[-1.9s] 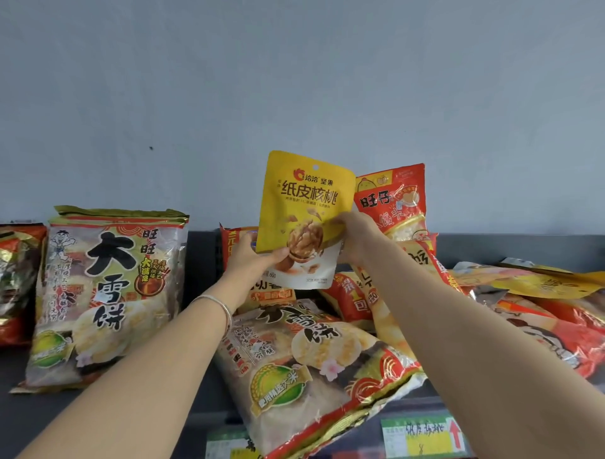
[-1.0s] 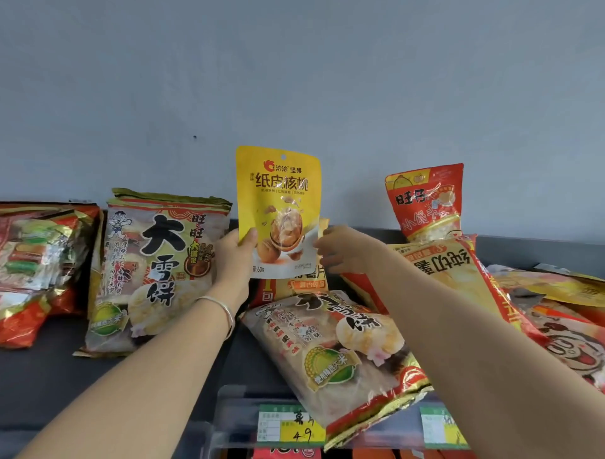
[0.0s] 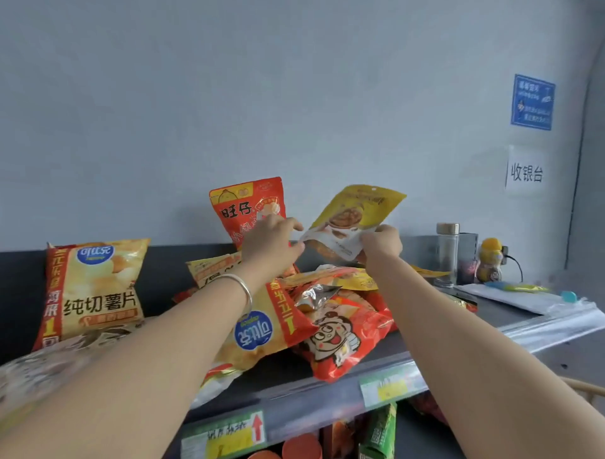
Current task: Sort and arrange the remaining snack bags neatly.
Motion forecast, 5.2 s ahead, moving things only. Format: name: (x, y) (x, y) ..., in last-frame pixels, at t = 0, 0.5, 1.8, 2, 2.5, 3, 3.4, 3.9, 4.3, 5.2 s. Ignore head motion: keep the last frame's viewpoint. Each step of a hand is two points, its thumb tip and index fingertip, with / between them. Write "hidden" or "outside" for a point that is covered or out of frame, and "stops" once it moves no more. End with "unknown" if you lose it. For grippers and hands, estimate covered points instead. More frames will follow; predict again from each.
yellow paper-shell walnut pouch: (350, 221) (343, 260) (356, 261) stops
large snow rice cracker bag: (66, 374) (66, 374) (127, 382) (120, 379) (88, 333) outside outside outside outside outside
yellow Copico potato chip bag: (251, 312) (251, 312) (251, 312) (251, 312) (251, 312) (251, 312) (251, 312) (251, 312) (259, 311) (183, 284)
left hand: (302, 236)/(301, 221) (328, 263)/(322, 261) (87, 359)/(65, 353) (73, 363)/(49, 362) (8, 332)/outside outside outside outside (132, 310)/(140, 284) (164, 262)/(149, 245)
right hand: (367, 239)/(362, 236) (350, 248)/(356, 245) (143, 345)/(176, 342) (139, 331)/(184, 333) (95, 305)/(127, 304) outside outside outside (163, 260)/(176, 248) (171, 244)/(190, 247)

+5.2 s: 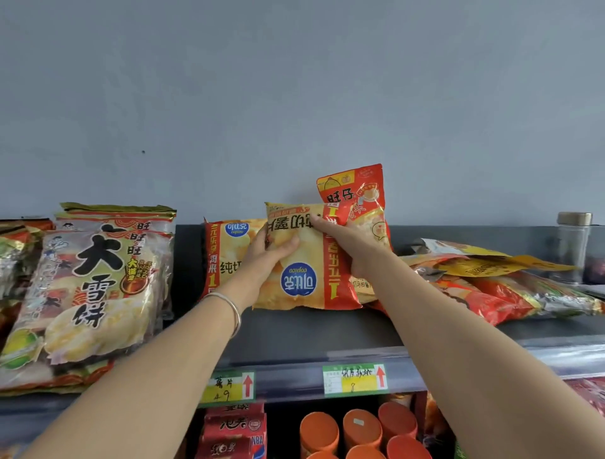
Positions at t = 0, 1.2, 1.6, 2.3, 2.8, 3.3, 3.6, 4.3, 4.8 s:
yellow Copico potato chip bag: (307, 256) (261, 221) (238, 252) (235, 272) (224, 274) stops
yellow Copico potato chip bag: (300, 280) (300, 280) (300, 280) (300, 280) (300, 280) (320, 282) (321, 274) (317, 250) (231, 280)
left hand: (302, 235)/(283, 223) (226, 216)/(222, 214) (204, 207)/(181, 203) (226, 270)/(212, 239) (259, 262)/(258, 237) (319, 270)/(299, 274) (315, 266)/(298, 271) (306, 250)/(285, 227) (196, 264)/(187, 247)
right hand: (306, 222)/(315, 225) (297, 190)/(316, 183) (237, 244)/(248, 229) (228, 258)/(253, 262) (298, 237)/(303, 234) (337, 262)/(348, 261) (338, 263)/(346, 263) (328, 244)/(323, 247) (238, 261)/(257, 250)

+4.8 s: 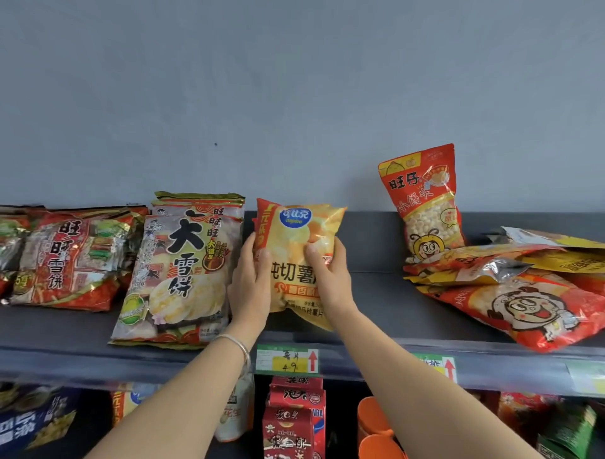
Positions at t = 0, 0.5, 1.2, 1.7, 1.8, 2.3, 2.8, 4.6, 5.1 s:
yellow Copico potato chip bag: (288, 257) (288, 257) hidden hidden hidden (303, 240) stops
yellow Copico potato chip bag: (298, 262) (292, 266) (265, 274) (275, 276) (276, 276) (283, 278) (280, 277) (342, 260) (342, 260)
red Wangzai bun bag with bee cartoon: (423, 205) (423, 205) (423, 205) (423, 205) (423, 205) (423, 205) (423, 205) (429, 199) (395, 226)
left hand: (268, 246)/(258, 231) (259, 251)/(277, 261) (231, 216)/(259, 231) unknown
right hand: (304, 245)/(321, 235) (313, 248)/(338, 233) (334, 223)/(341, 227) unknown

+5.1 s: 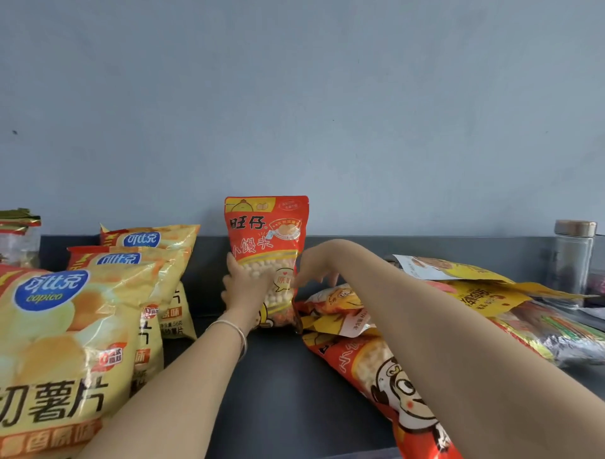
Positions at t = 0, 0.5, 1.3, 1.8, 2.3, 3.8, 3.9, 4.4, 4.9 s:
red Wangzai bun bag with bee cartoon: (267, 260) (306, 264) (323, 209) stops
red Wangzai bun bag with cow cartoon: (333, 300) (358, 296) (436, 288) (422, 240) (367, 204) (342, 287) stops
yellow herbal walnut pouch: (340, 324) (340, 324) (340, 324) (340, 324) (340, 324) (418, 320) (417, 318) (426, 299) (456, 296)
left hand: (274, 267)/(230, 253) (318, 272)/(276, 254) (408, 289)/(414, 275) (371, 207)/(372, 233) (337, 207)/(308, 191) (402, 302)/(385, 310) (400, 302)/(388, 314) (399, 300)/(409, 311) (408, 279)/(423, 291)
right hand: (288, 287)/(300, 273) (371, 299)/(358, 285) (440, 260)/(427, 272) (414, 251)/(421, 225) (349, 225)/(353, 220) (418, 297)/(429, 308) (423, 295)/(429, 304) (453, 291)/(449, 258) (493, 284)/(478, 277)

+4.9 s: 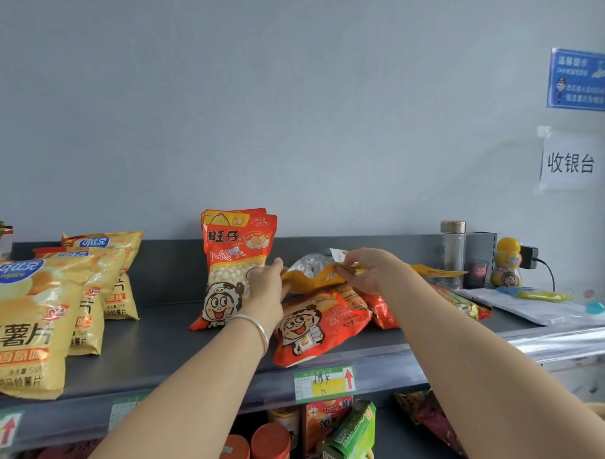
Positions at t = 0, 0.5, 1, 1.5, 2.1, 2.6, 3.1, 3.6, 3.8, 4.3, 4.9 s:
yellow paper-shell walnut pouch: (402, 264) (402, 264) (402, 264) (402, 264) (402, 264) (402, 264) (402, 264) (402, 264) (402, 264) (402, 264) (367, 261)
yellow herbal walnut pouch: (310, 272) (326, 294) (284, 257) (193, 254) (152, 267) (185, 260) (177, 263) (188, 261) (180, 260) (203, 257) (203, 257)
left hand: (282, 262)/(288, 269) (301, 290)/(295, 288) (274, 245)/(258, 246) (186, 248)/(180, 244) (156, 277)/(153, 275) (172, 272)/(183, 271) (169, 279)/(149, 265) (177, 283)/(180, 266) (180, 264)/(187, 260) (260, 257)/(267, 247) (364, 263)/(366, 246)
right hand: (342, 264)/(343, 261) (368, 285)/(368, 279) (327, 268)/(330, 267) (240, 266)/(236, 267) (156, 276)/(168, 271) (185, 273)/(202, 253) (187, 305)/(183, 281) (193, 307)/(191, 301) (196, 282)/(194, 278) (293, 254)/(289, 252) (400, 260)/(390, 264)

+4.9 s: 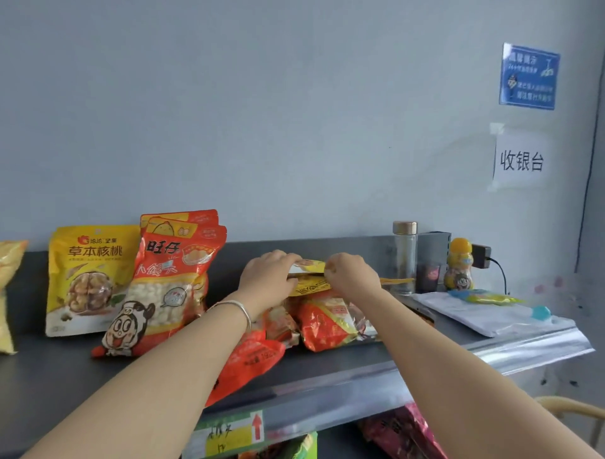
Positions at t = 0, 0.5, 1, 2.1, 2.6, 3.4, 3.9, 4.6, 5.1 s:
yellow paper-shell walnut pouch: (312, 268) (307, 267) (300, 246) (111, 249) (76, 291) (65, 293) stops
yellow paper-shell walnut pouch: (310, 286) (310, 286) (310, 286) (310, 286) (310, 286) (310, 286) (314, 286) (282, 251) (290, 232)
left hand: (296, 274)/(301, 254) (280, 267)/(293, 263) (281, 251)/(278, 255) (82, 276)/(38, 242) (67, 321)/(6, 292) (157, 271)/(155, 244) (319, 307)/(312, 285) (277, 239)/(276, 251) (263, 242)/(260, 234)
right hand: (337, 269)/(328, 273) (329, 264)/(328, 274) (282, 254)/(280, 252) (131, 259)/(132, 243) (99, 286)/(118, 271) (181, 253)/(191, 237) (322, 254)/(318, 242) (279, 292)/(280, 261) (316, 238)/(304, 239)

